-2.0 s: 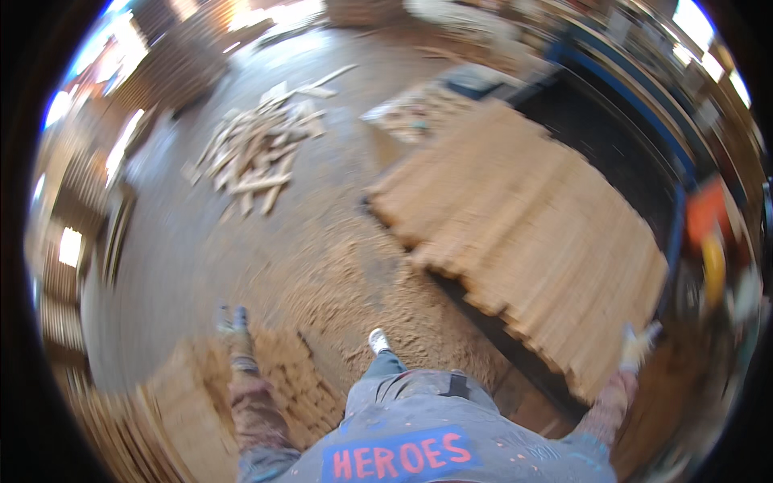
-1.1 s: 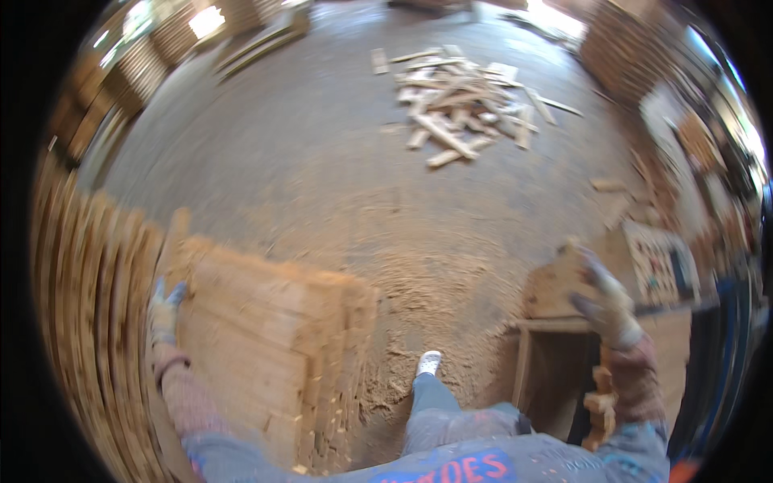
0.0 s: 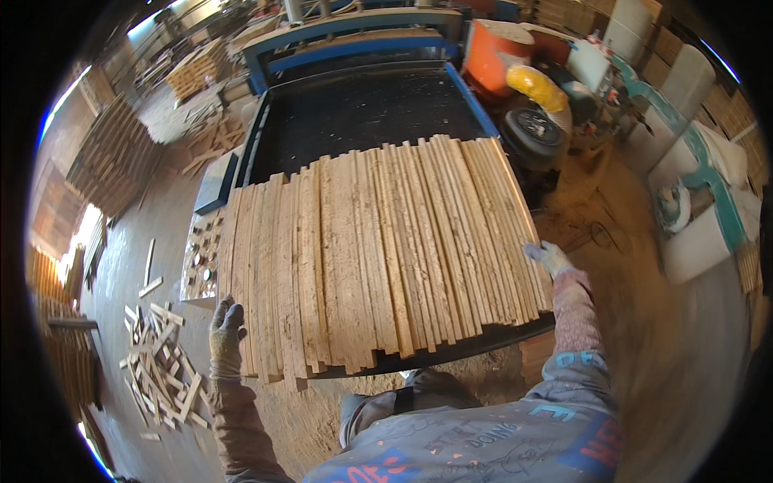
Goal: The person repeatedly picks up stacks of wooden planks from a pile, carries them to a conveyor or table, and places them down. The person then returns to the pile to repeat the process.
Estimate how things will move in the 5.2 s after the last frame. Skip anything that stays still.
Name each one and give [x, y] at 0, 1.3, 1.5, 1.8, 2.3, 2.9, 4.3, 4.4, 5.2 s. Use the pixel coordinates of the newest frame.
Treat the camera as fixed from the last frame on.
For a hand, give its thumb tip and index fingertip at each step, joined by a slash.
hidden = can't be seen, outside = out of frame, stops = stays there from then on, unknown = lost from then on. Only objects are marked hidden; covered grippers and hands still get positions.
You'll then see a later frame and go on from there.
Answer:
wide batch of wooden planks: [380, 254] [231, 207] hidden hidden hidden hidden hidden hidden hidden
left hand: [234, 308]/[230, 297] outside outside outside outside outside outside outside outside
right hand: [528, 245]/[533, 245] [279, 374]/[258, 362] [275, 443]/[256, 448] outside outside outside outside outside outside

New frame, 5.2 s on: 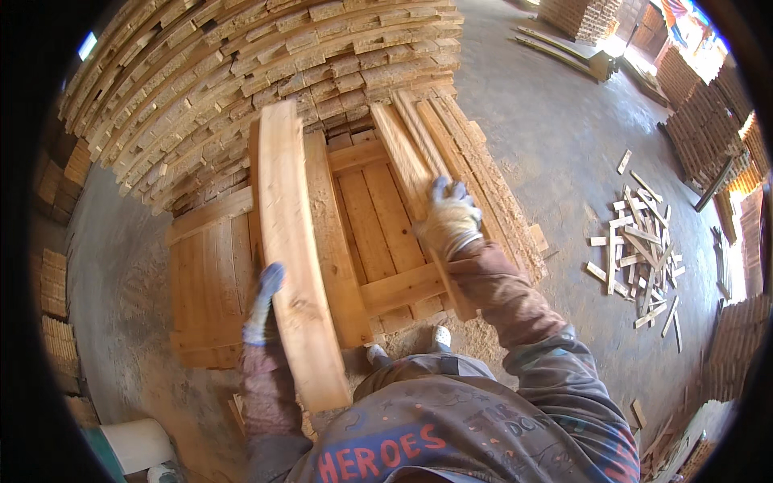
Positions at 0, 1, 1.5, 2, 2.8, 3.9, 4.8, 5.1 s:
bundle of wooden planks: [465, 181] [413, 201] [413, 201] [413, 201] [413, 201] [407, 212] outside outside
wooden plank: [217, 344] [217, 344] [217, 344] [249, 325] [211, 236] hidden hidden hidden
wooden plank: [230, 208] [230, 208] [230, 208] [230, 208] [225, 230] hidden hidden hidden
small bunch of wooden planks: hidden [326, 219] [320, 237] [305, 251] [566, 240] hidden hidden hidden
left hand: [280, 282]/[283, 270] [326, 211]/[289, 200] [292, 236]/[276, 229] [241, 350]/[232, 308] [208, 259]/[199, 217] [316, 239]/[327, 235] [568, 476]/[588, 461] outside
right hand: [416, 229]/[447, 180] [475, 193]/[495, 156] [310, 236]/[335, 191] [296, 273]/[330, 213] [551, 301]/[600, 245] [488, 190]/[485, 176] outside outside

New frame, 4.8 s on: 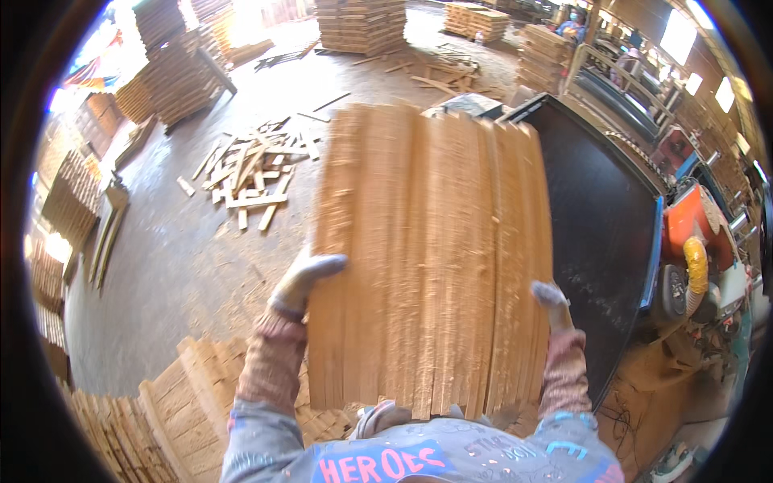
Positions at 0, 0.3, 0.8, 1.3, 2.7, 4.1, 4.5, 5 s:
bundle of wooden planks: [432, 260] [479, 228] [456, 196] hidden hidden hidden hidden hidden
bundle of wooden planks: hidden hidden [233, 475] [233, 475] outside outside outside outside
left hand: [339, 260]/[336, 227] [447, 171]/[429, 171] [440, 189]/[419, 163] [276, 419]/[237, 431] outside outside outside outside
right hand: [524, 277]/[514, 266] [550, 259]/[539, 264] [500, 216]/[500, 216] [326, 187]/[321, 163] [178, 403]/[184, 400] [199, 424]/[200, 423] outside outside

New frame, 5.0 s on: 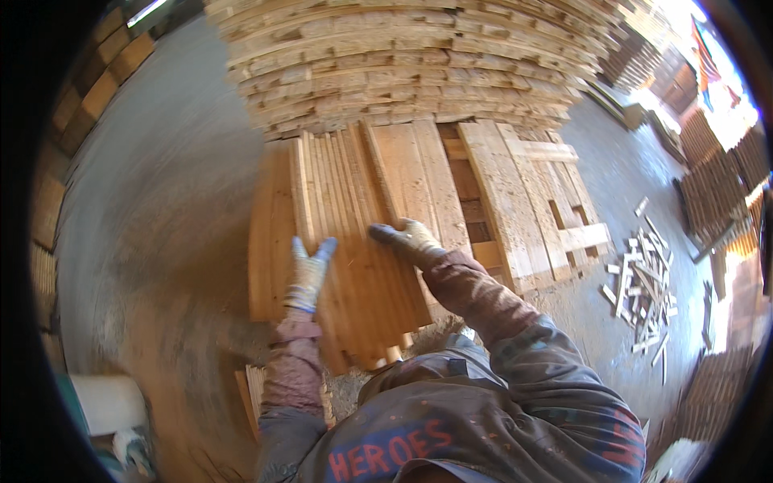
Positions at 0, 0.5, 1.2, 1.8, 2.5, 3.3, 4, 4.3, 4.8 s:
bundle of wooden planks: [356, 248] [339, 226] [339, 226] [339, 226] [339, 226] [326, 242] [349, 235] [346, 243] [354, 259]
small bunch of wooden planks: [505, 199] [505, 199] [516, 196] [492, 199] [265, 257] hidden hidden hidden hidden
wooden plank: [568, 239] [568, 239] [568, 239] [545, 189] [519, 196] [459, 207] hidden hidden hidden
left hand: [334, 242]/[295, 238] [331, 226]/[286, 194] [492, 198]/[462, 192] [489, 206]/[434, 173] [257, 287]/[211, 224] [267, 252]/[267, 239] [249, 244]/[265, 234] [248, 241]/[271, 234] [255, 224]/[281, 224]
right hand: [374, 231]/[385, 236] [450, 197]/[463, 186] [509, 208]/[515, 197] [551, 201]/[546, 170] [516, 211]/[508, 190] [459, 204]/[455, 188] [425, 224]/[430, 211] [424, 219]/[436, 207] [413, 287]/[444, 258]

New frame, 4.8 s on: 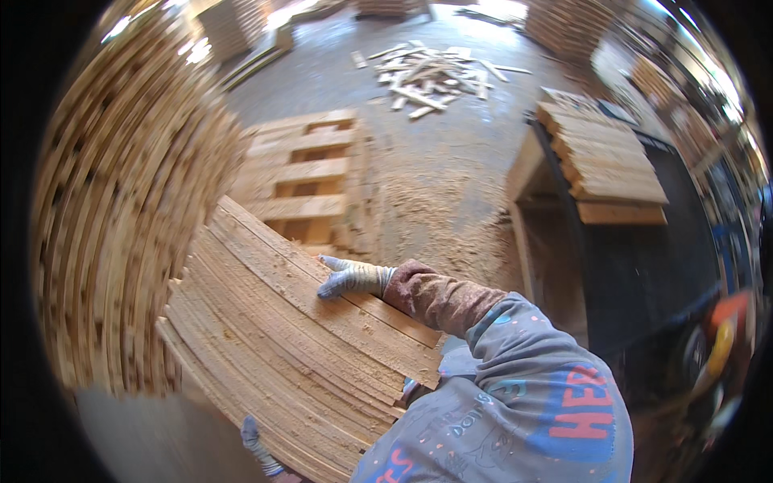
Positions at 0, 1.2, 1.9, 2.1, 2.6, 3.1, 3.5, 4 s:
bundle of wooden planks: [296, 344] [625, 318] [623, 304] [623, 304] [623, 304] [623, 304] hidden hidden
bundle of wooden planks: hidden hidden hidden hidden hidden [268, 297] [268, 297] [254, 325]
left hand: [245, 422]/[255, 402] [641, 258]/[637, 232] [584, 101]/[579, 99] [572, 99]/[571, 100] [509, 76]/[502, 79] [397, 214]/[393, 221] [288, 385]/[286, 387] [250, 418]/[258, 420]
right hand: [319, 294]/[307, 262] [645, 390]/[647, 366] [647, 361]/[654, 385] [654, 367]/[662, 383] [648, 284]/[661, 290] [568, 199]/[571, 185] [434, 202]/[419, 188] [264, 265]/[266, 258]

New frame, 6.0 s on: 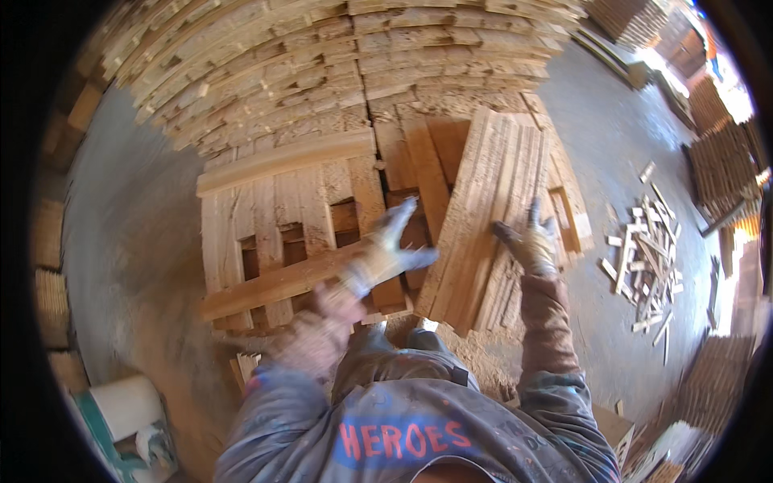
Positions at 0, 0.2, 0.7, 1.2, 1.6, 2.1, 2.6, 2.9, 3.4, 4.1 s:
bundle of wooden planks: [489, 220] [477, 193] [477, 193] [477, 193] [477, 193] [486, 219] [465, 225] stops
wooden plank: [290, 280] [284, 283] [210, 256] [245, 238] [483, 217] [544, 226] hidden hidden hidden hidden
wooden plank: [287, 159] [287, 159] [267, 182] [296, 222] [521, 213] [553, 223] hidden hidden hidden hidden
wooden plank: [214, 248] [214, 248] [214, 248] [223, 249] [262, 228] [431, 204] hidden hidden hidden hidden
split wooden plank: hidden hidden hidden [212, 239] [212, 239] [212, 239] [219, 242] [194, 266] [652, 226] hidden
wooden plank: hidden hidden hidden [254, 246] [254, 246] [254, 246] [254, 246] [254, 246] [254, 246] [252, 261]
left hand: [435, 253]/[410, 198] [302, 307]/[300, 262] [207, 235]/[215, 234] [213, 261]/[212, 259] [245, 260]/[250, 251] [448, 224]/[427, 197] [240, 280]/[213, 261] [232, 307]/[236, 292] [249, 270]/[230, 252] [270, 289]/[258, 260]
right hand: [491, 223]/[536, 197] [394, 192]/[404, 139] [271, 202]/[283, 180] [289, 259]/[301, 228] [504, 264]/[515, 236] [526, 242]/[538, 234] [491, 228]/[525, 198] [243, 323]/[254, 281] [633, 271]/[642, 257] [251, 296]/[283, 273]

